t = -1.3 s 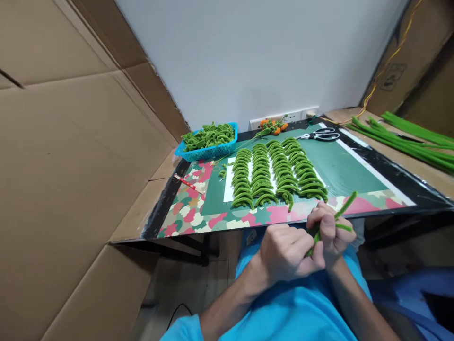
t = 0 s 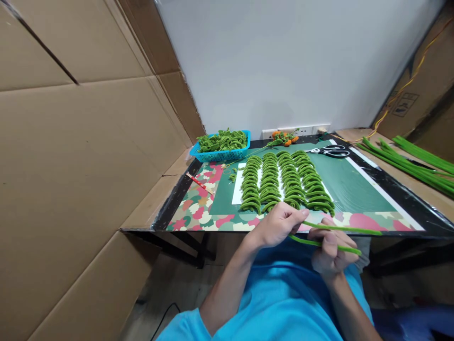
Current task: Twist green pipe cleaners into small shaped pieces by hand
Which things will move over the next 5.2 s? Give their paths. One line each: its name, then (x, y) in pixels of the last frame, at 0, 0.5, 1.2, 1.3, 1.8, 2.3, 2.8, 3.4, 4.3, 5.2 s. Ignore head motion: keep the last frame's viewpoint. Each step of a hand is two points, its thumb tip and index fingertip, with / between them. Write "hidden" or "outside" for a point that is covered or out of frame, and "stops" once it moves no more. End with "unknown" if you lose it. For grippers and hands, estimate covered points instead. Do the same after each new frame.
green pipe cleaner: (302, 232) (306, 237) (312, 235) (317, 234) (313, 231) (313, 233) (311, 234) (310, 234) (311, 235) (315, 236)
left hand: (314, 210)/(290, 233) (319, 217)/(292, 231) (320, 220)/(298, 240) (319, 225)/(305, 244) (311, 221)/(295, 243) (319, 225)/(293, 240) (315, 223)/(290, 239) (315, 223)/(291, 239) (316, 225)/(290, 239) (320, 231)/(296, 247)
right hand: (325, 234)/(309, 240) (335, 241)/(309, 243) (324, 241)/(309, 242) (320, 243)/(307, 242) (320, 236)/(307, 239) (324, 237)/(307, 239) (323, 237)/(306, 240) (321, 238)/(306, 240) (316, 239)/(304, 238) (315, 242)/(304, 236)

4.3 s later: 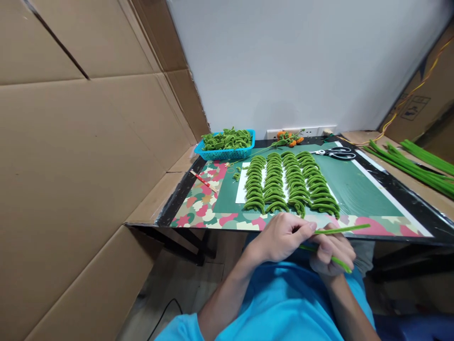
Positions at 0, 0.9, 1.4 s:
left hand: (321, 226)/(294, 239) (325, 232)/(299, 247) (324, 233)/(298, 246)

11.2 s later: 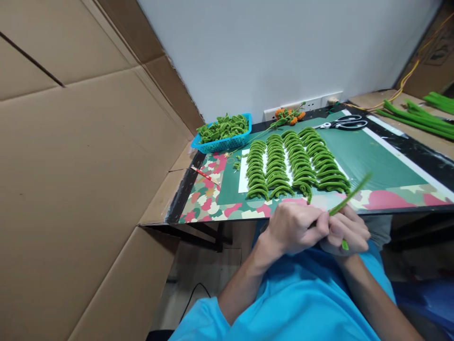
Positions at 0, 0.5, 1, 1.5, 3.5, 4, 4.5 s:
green pipe cleaner: (331, 214) (328, 214) (328, 214) (329, 213) (324, 226) (323, 235) (330, 250)
left hand: (327, 215)/(313, 231) (327, 213)/(310, 233) (327, 215)/(311, 233) (328, 216)/(312, 234) (323, 231)/(310, 239) (322, 240)/(309, 246) (327, 251)/(308, 258)

